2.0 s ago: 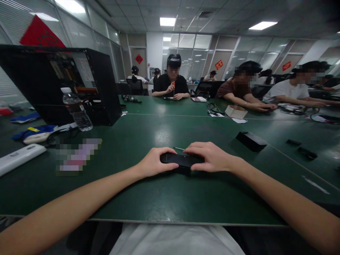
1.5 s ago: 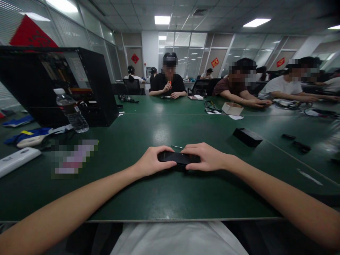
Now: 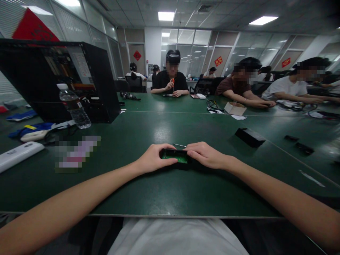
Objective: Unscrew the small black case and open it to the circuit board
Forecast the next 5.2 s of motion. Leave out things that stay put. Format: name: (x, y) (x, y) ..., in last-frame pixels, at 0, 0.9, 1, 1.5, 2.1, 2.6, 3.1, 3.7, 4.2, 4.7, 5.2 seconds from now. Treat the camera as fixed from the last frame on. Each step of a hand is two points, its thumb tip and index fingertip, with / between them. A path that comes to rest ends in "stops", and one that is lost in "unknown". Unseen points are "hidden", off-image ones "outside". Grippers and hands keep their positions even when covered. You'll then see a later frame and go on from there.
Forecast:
black case with green circuit board: (176, 159) (176, 161) (176, 161) (176, 161) (176, 161) (176, 161) (176, 161) (175, 161) (209, 155) (285, 158) (286, 163)
flat black case lid: (176, 152) (176, 148) (176, 148) (176, 149) (176, 148) (176, 148) (175, 147) (170, 139) (165, 135) (165, 135) (187, 169)
left hand: (178, 161)/(177, 153) (170, 149)/(171, 150) (169, 149)/(171, 149) (169, 149)/(170, 150) (168, 147)/(169, 149) (168, 147)/(169, 150) (168, 146)/(169, 150) (164, 138)/(163, 141) (159, 140)/(159, 136) (162, 142)/(160, 137) (183, 169)/(190, 169)
right hand: (186, 153)/(191, 161) (187, 150)/(187, 154) (187, 150)/(187, 155) (186, 150)/(190, 156) (186, 150)/(190, 156) (186, 150)/(191, 157) (185, 148)/(192, 159) (181, 161)/(181, 150) (209, 161)/(201, 145) (282, 159)/(291, 155) (190, 170)/(191, 173)

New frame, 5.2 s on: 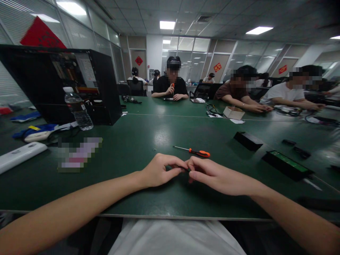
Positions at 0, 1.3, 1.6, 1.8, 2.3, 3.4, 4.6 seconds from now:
flat black case lid: (187, 170) (282, 155) (284, 156) (284, 156) (283, 156) (283, 155) (285, 160)
left hand: (183, 170)/(190, 170) (162, 144)/(165, 144) (163, 144)/(165, 144) (163, 145)/(165, 145) (164, 145)/(166, 146) (165, 147)/(167, 147) (165, 141)/(163, 149)
right hand: (189, 171)/(191, 175) (273, 155)/(275, 153) unknown

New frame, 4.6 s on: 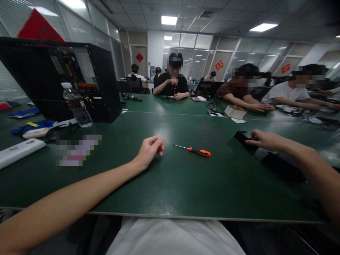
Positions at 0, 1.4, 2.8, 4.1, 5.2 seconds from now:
black case with green circuit board: (247, 141) (176, 162) stops
flat black case lid: (249, 137) (176, 156) stops
orange and black screwdriver: (192, 150) (202, 154) (189, 136) (188, 134) (186, 136)
left hand: (166, 139)/(163, 147) (178, 161)/(178, 154) (179, 167)/(180, 153) (179, 167)/(179, 155) (179, 167)/(179, 155)
right hand: (245, 140)/(251, 139) (208, 151)/(206, 149) (187, 131)/(188, 133) (181, 130)/(177, 129) (182, 133)/(179, 130)

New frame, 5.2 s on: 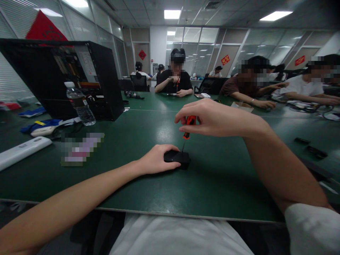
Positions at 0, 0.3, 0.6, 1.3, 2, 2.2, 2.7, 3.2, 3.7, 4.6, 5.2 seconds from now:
orange and black screwdriver: (186, 135) (186, 137) (179, 140) (174, 140) (181, 143) (176, 141) (176, 143) (175, 141) (177, 141) (186, 147) (222, 150)
left hand: (180, 165)/(180, 154) (177, 167)/(180, 154) (178, 167)/(179, 156) (179, 155)/(181, 154) (180, 153)/(181, 159) (179, 152)/(180, 159) (179, 153)/(180, 159) (179, 153)/(180, 159) (179, 153)/(180, 159) (191, 166)/(186, 157) (192, 168)/(188, 157)
right hand: (182, 131)/(179, 129) (185, 130)/(179, 129) (181, 132)/(176, 130) (181, 141)/(168, 138) (174, 129)/(178, 129) (180, 137)/(171, 137) (181, 134)/(177, 134) (177, 131)/(173, 124) (185, 129)/(181, 136) (180, 143)/(192, 145) (222, 149)/(226, 150)

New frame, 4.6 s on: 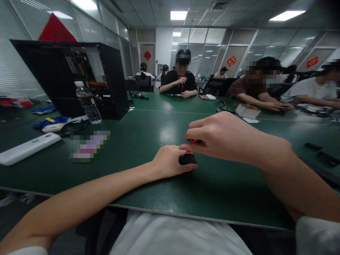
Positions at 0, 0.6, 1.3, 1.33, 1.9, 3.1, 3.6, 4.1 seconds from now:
orange and black screwdriver: (191, 147) (229, 152) (227, 154) (228, 154) (229, 159) (215, 152) (207, 156) (207, 154)
left hand: (195, 167)/(190, 157) (196, 168)/(192, 157) (195, 170)/(191, 157) (195, 170)/(191, 157) (194, 169)/(191, 157) (195, 167)/(190, 157) (194, 167)/(190, 155) (184, 164)/(183, 155)
right hand: (186, 143)/(197, 145) (227, 150)/(231, 152) (222, 154)/(226, 153) (223, 154)/(227, 153) (220, 162)/(230, 162) (207, 145)/(215, 153) (202, 161)/(202, 156) (203, 155)/(200, 151)

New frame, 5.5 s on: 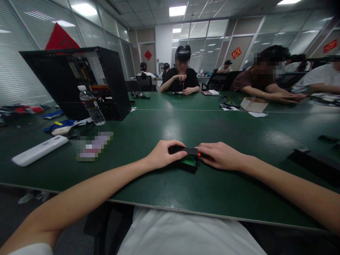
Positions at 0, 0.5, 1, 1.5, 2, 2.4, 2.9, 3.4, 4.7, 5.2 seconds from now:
black case with green circuit board: (184, 162) (180, 160) (180, 160) (180, 160) (184, 162) (242, 123) (264, 133) (270, 135) stops
flat black case lid: (184, 151) (170, 136) (167, 136) (168, 136) (171, 137) (171, 137) (170, 137) (180, 142) (237, 121) (271, 129)
left hand: (187, 153)/(186, 149) (167, 126)/(176, 139) (172, 132)/(173, 140) (174, 136)/(176, 139) (175, 140)/(178, 141) (176, 139)/(177, 141) (174, 135)/(175, 138) (182, 144)/(181, 143) (187, 156)/(188, 147) (185, 156)/(189, 152)
right hand: (201, 157)/(193, 153) (200, 156)/(194, 152) (199, 155)/(193, 151) (193, 172)/(185, 151) (189, 169)/(180, 154) (240, 124)/(242, 119) (262, 132)/(266, 129) (223, 128)/(217, 121) (236, 125)/(232, 118) (268, 130)/(269, 129)

